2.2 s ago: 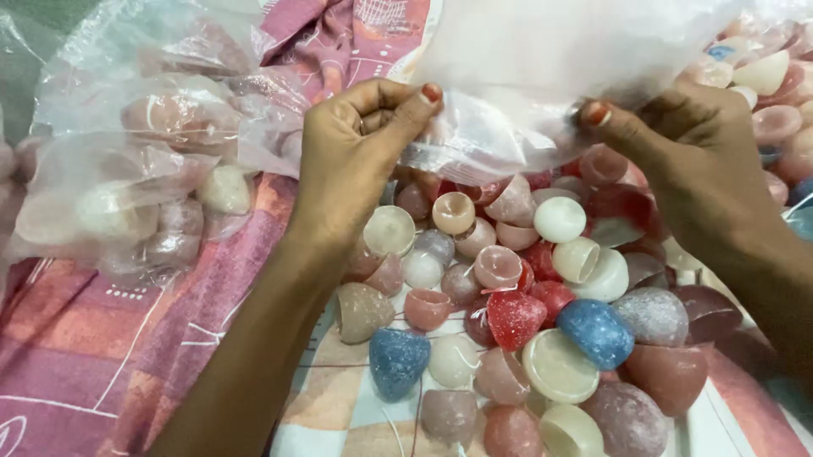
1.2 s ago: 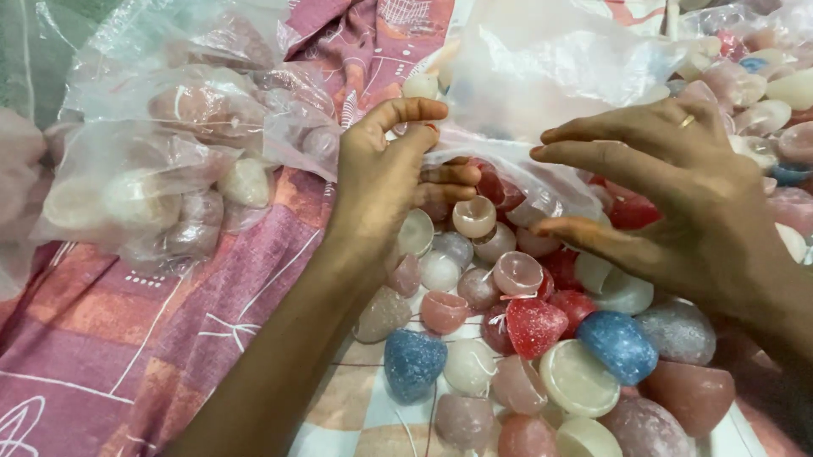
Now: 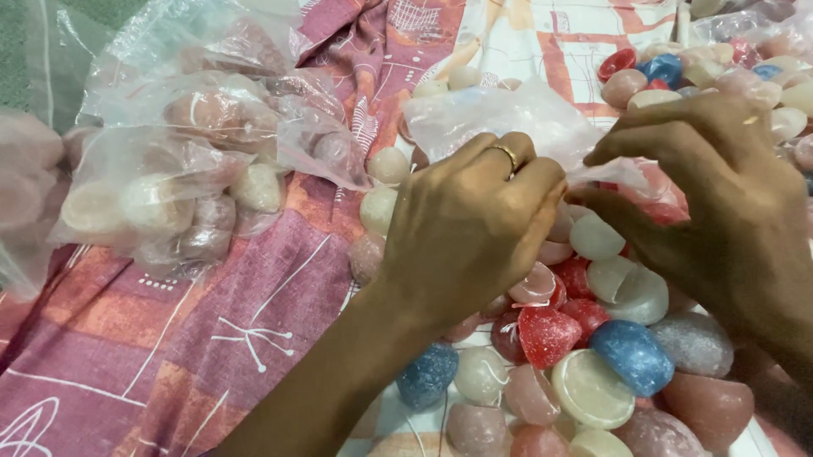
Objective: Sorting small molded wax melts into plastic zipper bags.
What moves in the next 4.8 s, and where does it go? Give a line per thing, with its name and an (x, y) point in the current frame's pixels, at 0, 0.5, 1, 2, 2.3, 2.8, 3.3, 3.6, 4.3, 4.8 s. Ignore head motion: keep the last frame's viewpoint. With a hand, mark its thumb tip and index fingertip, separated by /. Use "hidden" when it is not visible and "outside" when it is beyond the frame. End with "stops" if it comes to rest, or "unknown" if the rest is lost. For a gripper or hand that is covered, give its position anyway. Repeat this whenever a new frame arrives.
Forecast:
clear plastic zipper bag: (508, 124) (509, 123) (545, 135) (441, 172) (488, 215) (491, 238) (497, 232) (503, 236) (476, 165) (478, 161)
left hand: (558, 191)/(543, 191) (556, 178)/(542, 178) (505, 113)/(491, 123) (567, 388)/(663, 182) (549, 378)/(660, 182) (555, 380)/(657, 180) (548, 333)/(625, 131) (538, 337)/(631, 138) (515, 253)/(508, 38) (523, 261)/(516, 27)
right hand: (582, 194)/(606, 152) (583, 195)/(596, 166) (577, 236)/(546, 212) (564, 295)/(551, 272) (560, 294)/(546, 283) (571, 332)/(561, 322) (538, 311)/(508, 253) (559, 288)/(536, 235) (492, 362)/(434, 325) (542, 282)/(527, 258)

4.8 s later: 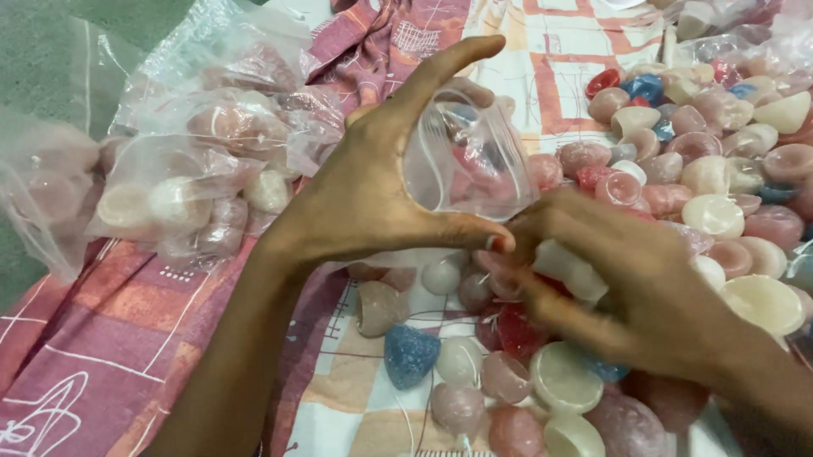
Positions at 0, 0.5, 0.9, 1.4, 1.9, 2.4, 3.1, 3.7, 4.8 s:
clear plastic zipper bag: (464, 171) (490, 180) (377, 133) (405, 183) (438, 190) (451, 194) (454, 192) (524, 216) (480, 242)
handful of pink wax melts: (492, 409) (492, 409) (492, 409) (484, 417) (470, 391) (458, 364) (443, 343) (698, 120) (456, 266)
left hand: (502, 261)/(498, 54) (530, 258)/(538, 75) (379, 76)/(367, 0) (422, 171)/(436, 43) (454, 236)/(490, 80) (470, 247)/(504, 86) (480, 250)/(507, 89) (575, 284)/(574, 85) (501, 183)/(519, 145)
right hand: (525, 283)/(511, 260) (572, 201)/(562, 173) (523, 428)/(465, 400) (532, 429)/(432, 424) (507, 455)/(447, 416) (543, 430)/(487, 400) (462, 386)/(447, 357) (630, 165)/(622, 149) (594, 271)/(605, 193)

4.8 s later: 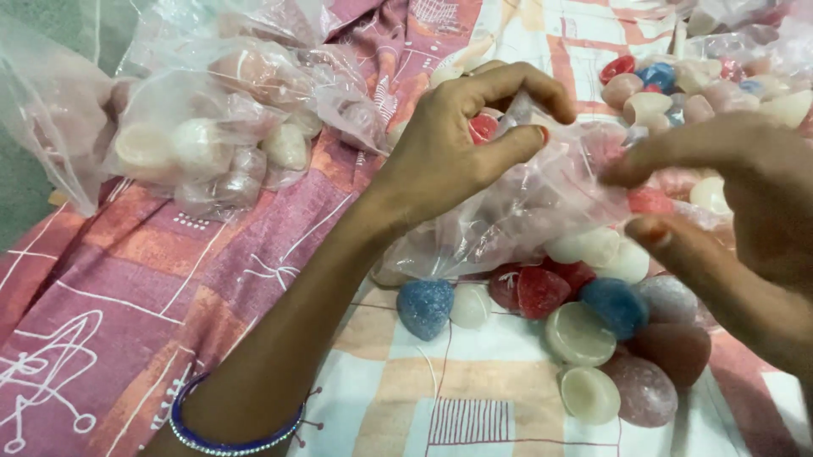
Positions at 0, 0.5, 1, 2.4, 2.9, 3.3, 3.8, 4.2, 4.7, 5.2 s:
clear plastic zipper bag: (514, 203) (517, 200) (543, 186) (343, 125) (342, 114) (359, 132) (471, 208) (496, 191) (517, 195) (493, 180)
handful of pink wax melts: (483, 228) (491, 227) (518, 218) (326, 232) (338, 218) (345, 228) hidden hidden hidden hidden
blue wax melt: (426, 306) (426, 306) (426, 306) (606, 201) (610, 142) stops
tan wax melt: hidden hidden hidden (562, 158) (566, 80) stops
dusty pink wax melt: hidden hidden hidden hidden hidden hidden (666, 75) (610, 91) hidden hidden
left hand: (543, 143)/(567, 105) (513, 120)/(515, 117) (537, 137)/(528, 86) outside outside outside (526, 87)/(535, 76) (529, 108)/(560, 91) (558, 75)/(600, 26) (501, 47)/(536, 4)
right hand: (640, 230)/(663, 150) outside/(610, 439) unknown

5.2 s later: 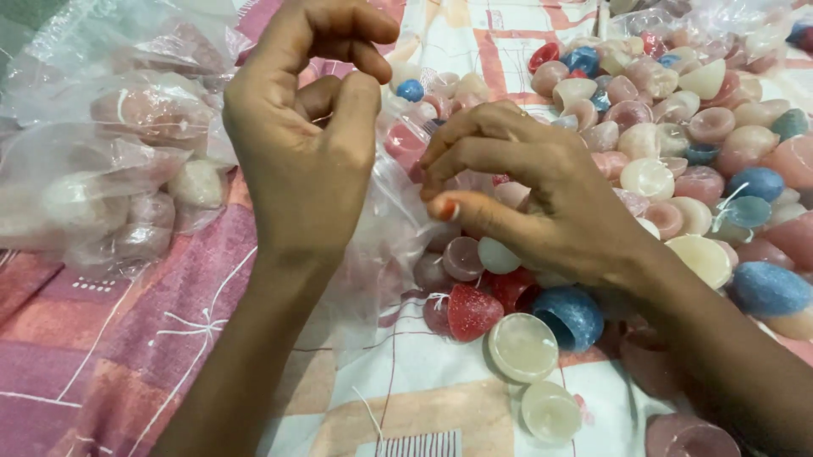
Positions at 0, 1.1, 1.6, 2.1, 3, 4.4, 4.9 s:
clear plastic zipper bag: (381, 228) (382, 170) (379, 168) (430, 211) (424, 189) (400, 171) (422, 203)
handful of pink wax melts: hidden (352, 238) (354, 236) (366, 241) (390, 250) (363, 244) (386, 256)
left hand: (363, 87)/(385, 40) (310, 25)/(325, 52) (307, 26)/(320, 47) (448, 98)/(420, 110) (459, 128)/(442, 109) (405, 90)/(389, 103) (451, 144)/(447, 127)
right hand: (439, 195)/(436, 176) (474, 153)/(471, 116) (486, 136)/(487, 152) (459, 184)/(458, 132) (476, 157)/(476, 139) (471, 156)/(485, 148) (458, 173)/(474, 145)

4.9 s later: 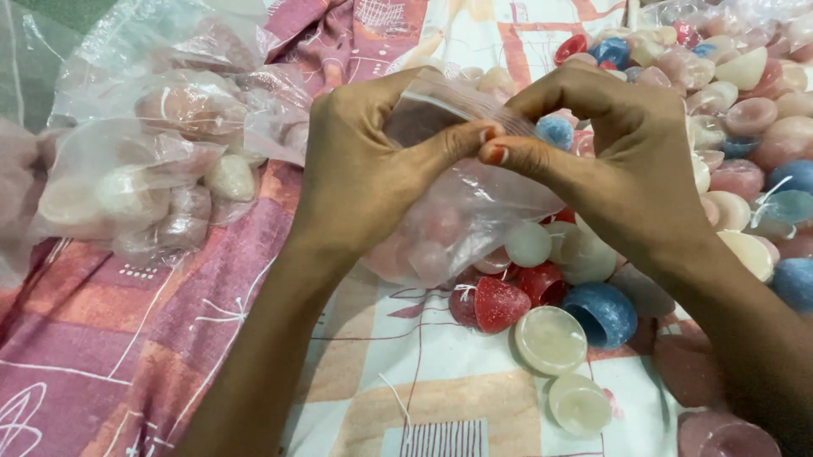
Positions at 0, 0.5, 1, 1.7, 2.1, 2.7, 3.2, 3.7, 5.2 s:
clear plastic zipper bag: (457, 190) (459, 192) (432, 158) (430, 164) (455, 189) (87, 46) stops
handful of pink wax melts: (419, 245) (421, 246) (401, 230) (403, 235) (415, 249) (268, 157) (118, 64) stops
left hand: (488, 131)/(484, 115) (499, 138)/(498, 125) (439, 71)/(421, 88) (420, 60)/(412, 80) (438, 87)/(423, 147) (169, 18)/outside (516, 191)/(483, 122) (487, 203)/(475, 162) (429, 145)/(408, 160)
right hand: (494, 161)/(510, 133) (500, 153)/(507, 140) (513, 135)/(527, 141) (541, 107)/(553, 128) (577, 70)/(564, 110) (589, 54)/(568, 90) (689, 40)/(653, 45) (694, 343)/(704, 293) (621, 209)/(600, 147)

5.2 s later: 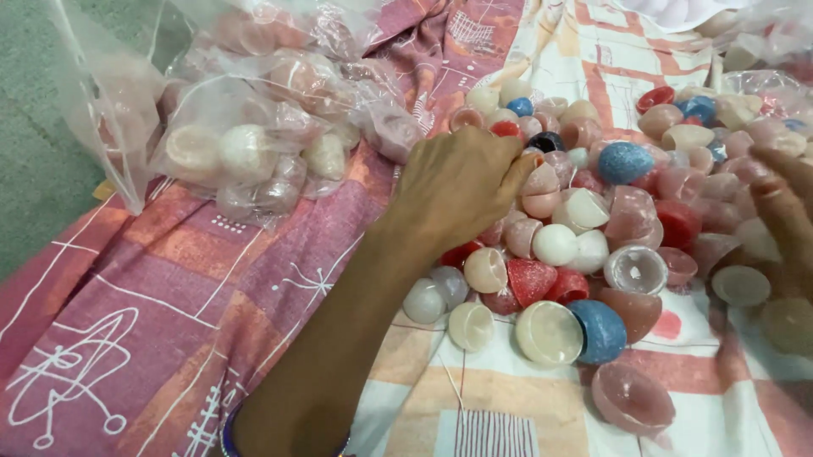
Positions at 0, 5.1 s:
left hand: (535, 156)/(504, 166) (525, 133)/(516, 145)

